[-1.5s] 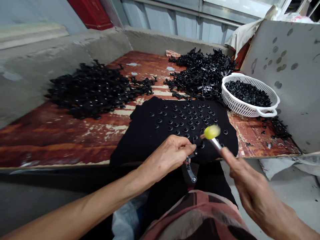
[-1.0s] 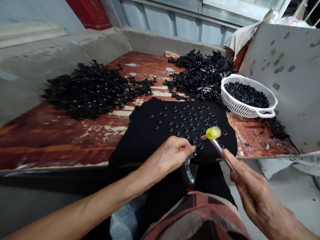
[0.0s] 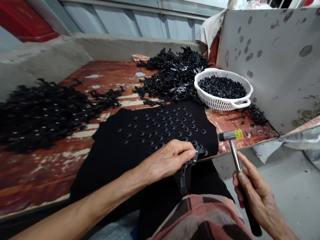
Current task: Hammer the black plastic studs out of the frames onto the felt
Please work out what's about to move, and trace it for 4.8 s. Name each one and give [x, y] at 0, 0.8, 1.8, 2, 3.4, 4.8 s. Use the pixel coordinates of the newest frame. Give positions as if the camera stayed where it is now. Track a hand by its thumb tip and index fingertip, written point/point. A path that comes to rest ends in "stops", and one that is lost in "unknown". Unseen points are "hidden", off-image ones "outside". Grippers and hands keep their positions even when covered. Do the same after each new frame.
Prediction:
small mallet with yellow and black head: [239, 171] [234, 166] [227, 158] [229, 155] [237, 156] [229, 152]
black plastic four-armed frame: [188, 165] [190, 161] [189, 161] [189, 162] [185, 146] [186, 155]
left hand: [199, 153]/[189, 165] [200, 150]/[189, 161] [200, 151]/[188, 160] [200, 152]/[188, 161] [201, 142]/[188, 145] [190, 146]/[181, 165]
right hand: [239, 172]/[238, 153] [237, 170]/[230, 154] [235, 173]/[227, 147] [238, 171]/[226, 143] [228, 161]/[225, 156] [223, 152]/[219, 150]

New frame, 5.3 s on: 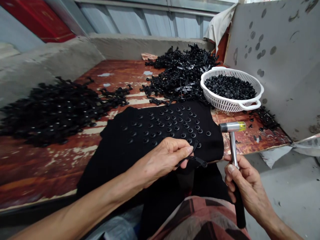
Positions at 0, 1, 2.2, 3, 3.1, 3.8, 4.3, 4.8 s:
small mallet with yellow and black head: [235, 163] [231, 163] [217, 150] [231, 134] [234, 135] [241, 152] [241, 152] [238, 147]
black plastic four-armed frame: [191, 157] [191, 158] [191, 157] [192, 140] [191, 139] [196, 142] stops
left hand: [197, 148]/[185, 166] [196, 149]/[185, 167] [194, 150]/[184, 165] [210, 133]/[204, 136] [206, 131]/[201, 134] [202, 133]/[204, 137] [201, 133]/[203, 137] [201, 132]/[201, 138]
right hand: [228, 163]/[224, 160] [227, 164]/[220, 159] [235, 174]/[220, 150] [225, 131]/[221, 131] [228, 133]/[225, 132] [236, 148]/[232, 146] [235, 147]/[231, 147] unknown

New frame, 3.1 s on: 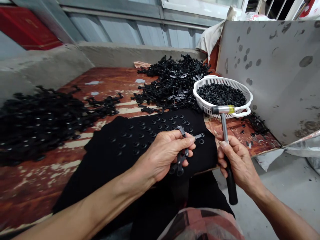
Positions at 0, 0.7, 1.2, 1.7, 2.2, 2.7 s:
small mallet with yellow and black head: [226, 143] [234, 160] [234, 159] [231, 155] [228, 150] [233, 151]
black plastic four-armed frame: [183, 149] [189, 152] stops
right hand: [220, 141]/[217, 140] [229, 156]/[225, 153] [228, 155]/[225, 154] unknown

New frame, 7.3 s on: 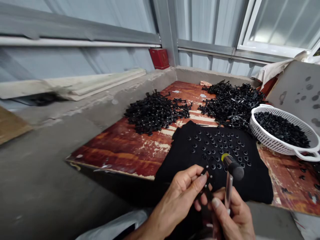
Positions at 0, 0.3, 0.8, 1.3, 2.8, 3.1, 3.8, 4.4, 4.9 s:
small mallet with yellow and black head: [228, 200] [222, 201] [234, 192] [223, 191] hidden [257, 214] [232, 177] [238, 174] [241, 176]
black plastic four-armed frame: [207, 185] [206, 184] [212, 194] [207, 201] [203, 179] [203, 179] [203, 182] stops
left hand: [213, 175]/[210, 186] [211, 174]/[209, 182] [204, 197]/[209, 193] [204, 200]/[207, 200] [220, 166]/[206, 175] [218, 167]/[206, 176] [214, 168]/[208, 175] [211, 171]/[209, 177] [214, 172]/[208, 177]
right hand: [214, 196]/[211, 209] [209, 197]/[206, 209] [220, 185]/[219, 187] [212, 186]/[210, 191] unknown

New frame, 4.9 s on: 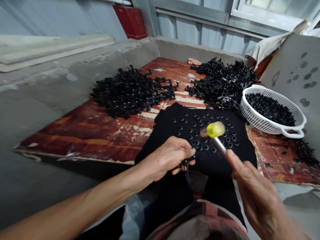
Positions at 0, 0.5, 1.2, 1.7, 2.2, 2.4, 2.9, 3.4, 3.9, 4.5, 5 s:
small mallet with yellow and black head: [226, 155] [239, 162] [219, 159] [218, 156] [208, 159] [214, 159] [203, 159] [206, 154] [204, 155] [216, 156] [235, 172]
black plastic four-armed frame: [186, 163] [188, 159] [204, 172] [192, 166] [191, 166] [193, 165] [188, 173] [187, 165] [184, 166] [178, 150] [183, 146]
left hand: [200, 153]/[193, 158] [200, 154]/[193, 159] [200, 172]/[200, 176] [192, 157]/[190, 161] [196, 158]/[192, 154] [198, 157]/[195, 156] [201, 165]/[196, 170] [198, 158]/[193, 162] [193, 163]/[192, 157] [196, 147]/[184, 146] [196, 143]/[185, 144]
right hand: [244, 185]/[235, 156] [244, 180]/[242, 155] [214, 169]/[213, 167] [206, 156]/[208, 162] [198, 161]/[200, 163] [200, 159]/[204, 163] [196, 162]/[196, 164] [197, 159]/[198, 162] [193, 159]/[197, 165] [209, 154]/[207, 153] [230, 174]/[224, 172]

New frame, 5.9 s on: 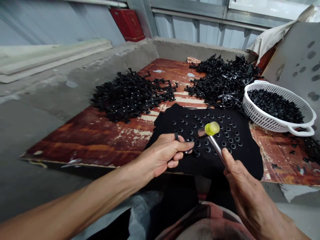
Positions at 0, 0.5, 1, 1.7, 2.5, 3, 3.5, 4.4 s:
small mallet with yellow and black head: [222, 157] [217, 152] [230, 155] [234, 173] [232, 173] [231, 172] [231, 172] [208, 145]
black plastic four-armed frame: [185, 147] [184, 146] [184, 146] [177, 152] [182, 153] stops
left hand: [196, 145]/[182, 143] [196, 144]/[182, 143] [193, 145]/[185, 144] [187, 145]/[177, 148] [187, 144]/[181, 154] [186, 143]/[179, 154] [186, 143]/[179, 153] [184, 142]/[175, 152]
right hand: [233, 181]/[225, 149] [238, 182]/[222, 149] [240, 180]/[235, 146] [235, 187]/[231, 163] [232, 186]/[228, 164] [232, 187]/[228, 163] [232, 187]/[227, 163] [227, 174]/[207, 145]

